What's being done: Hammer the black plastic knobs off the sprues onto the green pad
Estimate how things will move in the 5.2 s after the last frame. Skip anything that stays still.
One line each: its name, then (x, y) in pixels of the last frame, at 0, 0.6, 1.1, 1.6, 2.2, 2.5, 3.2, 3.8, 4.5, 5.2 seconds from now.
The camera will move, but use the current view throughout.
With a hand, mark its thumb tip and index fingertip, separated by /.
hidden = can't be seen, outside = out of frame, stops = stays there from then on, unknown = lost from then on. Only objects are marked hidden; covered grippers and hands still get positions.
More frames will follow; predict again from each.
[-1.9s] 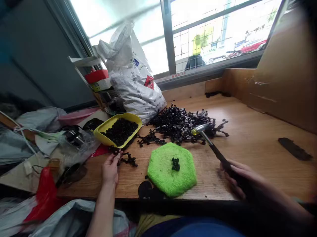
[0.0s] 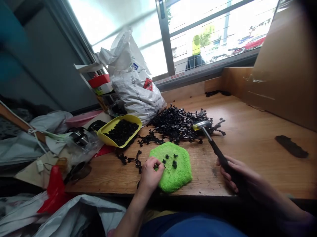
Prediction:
small mallet with black handle and yellow tip: (219, 154) (217, 153) (219, 155) (217, 155) (185, 165) (189, 161) (199, 164) (194, 149) (185, 162) (184, 160)
black plastic sprue with knobs: (136, 161) (139, 161) (153, 163) (157, 164) (155, 166) (154, 166) (157, 165) stops
left hand: (162, 163)/(162, 169) (139, 164)/(140, 160) (153, 161)/(152, 158) (157, 162)/(154, 159) (157, 162)/(151, 161) (156, 162)/(151, 161) (158, 163)/(156, 159) (159, 164)/(157, 160) (160, 164)/(159, 160) (159, 164)/(159, 161)
right hand: (226, 162)/(220, 164) (224, 161)/(220, 164) (225, 161)/(218, 163) (223, 161)/(217, 164) (199, 172)/(202, 179) (202, 172)/(205, 178) (213, 175)/(214, 182) (208, 162)/(208, 168) (199, 169)/(205, 176) (198, 168)/(203, 174)

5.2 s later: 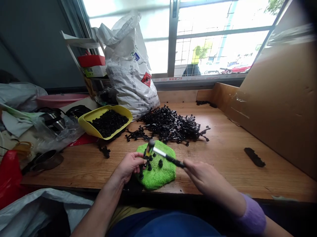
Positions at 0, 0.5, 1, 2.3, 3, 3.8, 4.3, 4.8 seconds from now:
small mallet with black handle and yellow tip: (173, 160) (184, 159) (195, 159) (196, 155) (175, 161) (198, 151) (191, 159) (189, 162)
black plastic sprue with knobs: (145, 164) (128, 167) hidden hidden hidden hidden hidden hidden
black plastic sprue with knobs: (105, 150) (105, 150) (105, 150) (150, 153) (150, 152) (148, 151) (155, 157) (155, 158)
left hand: (147, 161)/(147, 158) (122, 177)/(125, 169) (68, 221)/(63, 228) (149, 147)/(147, 147) (151, 148)/(146, 147) (149, 148)/(147, 146) (156, 151)/(153, 150) (158, 151)/(152, 151)

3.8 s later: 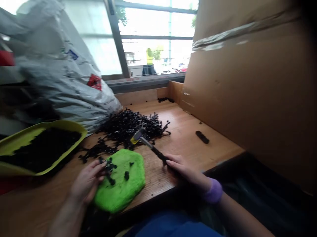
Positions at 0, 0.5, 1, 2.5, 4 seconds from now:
small mallet with black handle and yellow tip: (157, 152) (152, 162) (149, 166) (145, 172) (149, 164)
black plastic sprue with knobs: (108, 169) (116, 174) (117, 175) (116, 177) (112, 178)
left hand: (107, 166)/(104, 165) (115, 167)/(112, 168) (117, 167)/(111, 169) (117, 168)/(109, 170) (117, 167)/(116, 165)
right hand: (167, 162)/(160, 163) (164, 169)/(156, 170) (163, 175)/(158, 175) (162, 177)/(167, 182) (160, 171)/(156, 175)

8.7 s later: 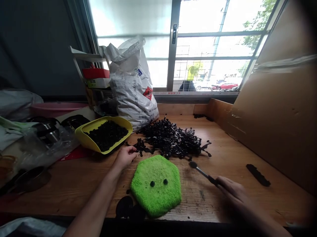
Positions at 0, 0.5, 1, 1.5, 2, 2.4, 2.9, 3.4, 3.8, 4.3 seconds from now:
small mallet with black handle and yellow tip: (218, 184) (204, 190) (193, 188) (187, 180) (177, 194) (196, 183) (205, 193) (202, 196) (202, 189) (194, 191)
black plastic sprue with knobs: (140, 147) (143, 180) (148, 180) (148, 182) (146, 182) (145, 180) (159, 183) stops
left hand: (139, 153)/(138, 151) (144, 174)/(142, 172) (149, 174)/(145, 173) (150, 175)/(142, 174) (149, 175)/(142, 173) (150, 176)/(146, 173) (163, 178)/(163, 177) stops
right hand: (219, 184)/(218, 191) (210, 196)/(203, 192) (196, 191)/(196, 197) (188, 184)/(186, 187) (180, 190)/(183, 195) (196, 183)/(195, 189) (203, 193)/(207, 201) (201, 194)/(205, 201) (200, 187)/(199, 192) (195, 189)/(197, 194)

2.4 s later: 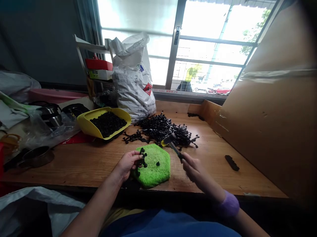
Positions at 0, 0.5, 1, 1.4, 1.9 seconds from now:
small mallet with black handle and yellow tip: (182, 158) (188, 167) (185, 168) (186, 162) (179, 165)
black plastic sprue with knobs: (142, 160) (153, 162) stops
left hand: (146, 156)/(143, 155) (157, 158)/(156, 158) stops
right hand: (182, 160)/(181, 165) (187, 169)/(189, 175) (185, 170)/(188, 175) (185, 163)/(183, 168) (181, 165)/(182, 170)

